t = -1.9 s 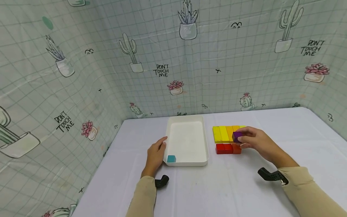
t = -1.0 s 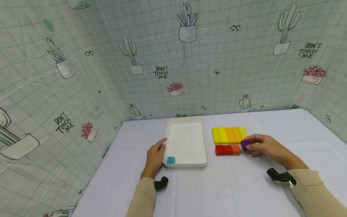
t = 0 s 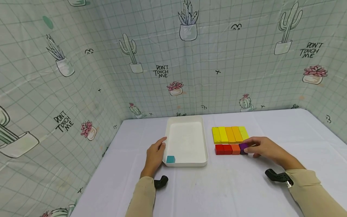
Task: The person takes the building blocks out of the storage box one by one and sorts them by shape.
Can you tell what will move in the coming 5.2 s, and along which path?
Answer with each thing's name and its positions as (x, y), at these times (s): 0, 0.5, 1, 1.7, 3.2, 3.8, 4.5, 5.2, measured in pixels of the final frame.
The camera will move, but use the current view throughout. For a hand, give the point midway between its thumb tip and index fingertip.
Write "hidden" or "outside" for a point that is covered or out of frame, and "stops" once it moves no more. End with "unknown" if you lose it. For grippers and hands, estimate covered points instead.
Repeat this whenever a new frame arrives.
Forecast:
right hand: (242, 147) (241, 148) (242, 148) (222, 134) (181, 143) (175, 149) (173, 156) (175, 158)

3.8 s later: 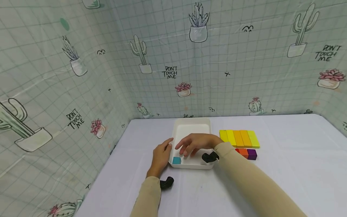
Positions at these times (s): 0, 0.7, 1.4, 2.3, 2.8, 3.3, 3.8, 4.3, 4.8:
teal cube block: (177, 160) (177, 160) (178, 160) (185, 148) (194, 142) (196, 142) (202, 142) (225, 139) (247, 141)
right hand: (182, 151) (180, 158) (181, 159) (189, 148) (196, 142) (198, 142) (205, 141) (227, 138) (249, 139)

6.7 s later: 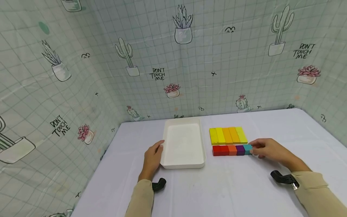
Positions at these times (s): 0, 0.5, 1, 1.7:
left hand: (165, 142) (162, 140) (153, 139) (149, 137)
right hand: (249, 147) (250, 144) (271, 132) (281, 122)

